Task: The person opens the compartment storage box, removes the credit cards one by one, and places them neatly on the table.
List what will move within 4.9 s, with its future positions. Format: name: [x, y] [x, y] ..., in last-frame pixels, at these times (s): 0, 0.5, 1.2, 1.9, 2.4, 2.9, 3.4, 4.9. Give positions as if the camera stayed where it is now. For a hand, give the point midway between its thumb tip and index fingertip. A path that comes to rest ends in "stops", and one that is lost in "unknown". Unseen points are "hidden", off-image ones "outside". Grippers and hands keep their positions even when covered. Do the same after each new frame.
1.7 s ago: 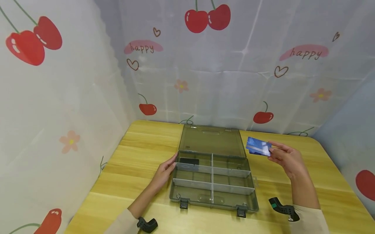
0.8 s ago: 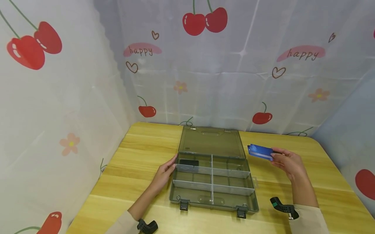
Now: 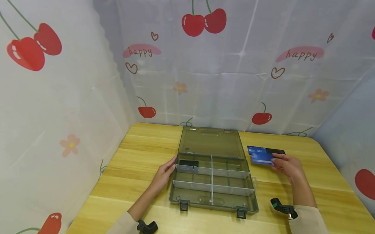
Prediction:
right hand: [271, 157] [272, 161] [272, 161] [274, 162] [275, 161] [276, 161] [277, 160] [264, 144]

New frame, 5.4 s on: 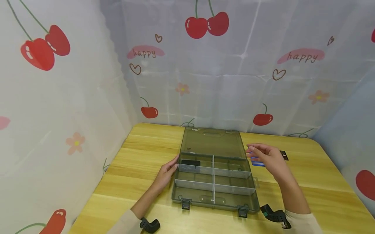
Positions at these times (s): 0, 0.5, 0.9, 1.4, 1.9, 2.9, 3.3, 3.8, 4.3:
right hand: [250, 147] [238, 148] [231, 150] [224, 152] [218, 154] [209, 151] [206, 153] [203, 157] [202, 159]

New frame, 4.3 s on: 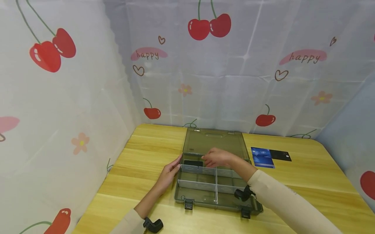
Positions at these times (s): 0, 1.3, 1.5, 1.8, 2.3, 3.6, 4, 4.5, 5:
black credit card: [193, 166] [193, 166] [193, 164] [193, 165] [191, 163] [191, 161] [189, 160] [189, 160] [191, 158]
right hand: [204, 160] [204, 157] [203, 158] [203, 157] [203, 155] [201, 155] [197, 155] [195, 155] [199, 153]

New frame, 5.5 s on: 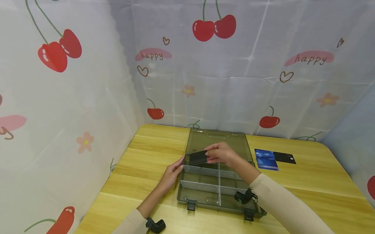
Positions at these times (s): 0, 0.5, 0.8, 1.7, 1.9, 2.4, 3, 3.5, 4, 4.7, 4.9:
black credit card: [199, 157] [202, 157] [204, 157] [214, 159] [217, 158] [226, 155] [238, 150] [245, 148] [252, 145] [262, 146] [265, 146]
right hand: [207, 152] [212, 152] [215, 152] [225, 154] [228, 154] [237, 151] [248, 148] [256, 147] [265, 145] [275, 144] [277, 144]

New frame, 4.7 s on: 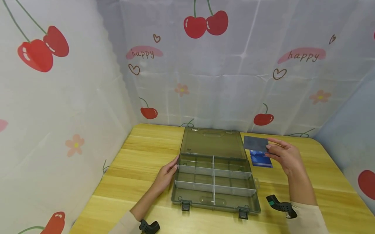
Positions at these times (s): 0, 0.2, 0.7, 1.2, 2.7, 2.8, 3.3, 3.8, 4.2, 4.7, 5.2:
black credit card: [256, 144] [259, 144] [265, 147] [273, 150] [285, 164] stops
right hand: [268, 142] [271, 142] [277, 145] [284, 148] [296, 163] [296, 163] [295, 163] [296, 164] stops

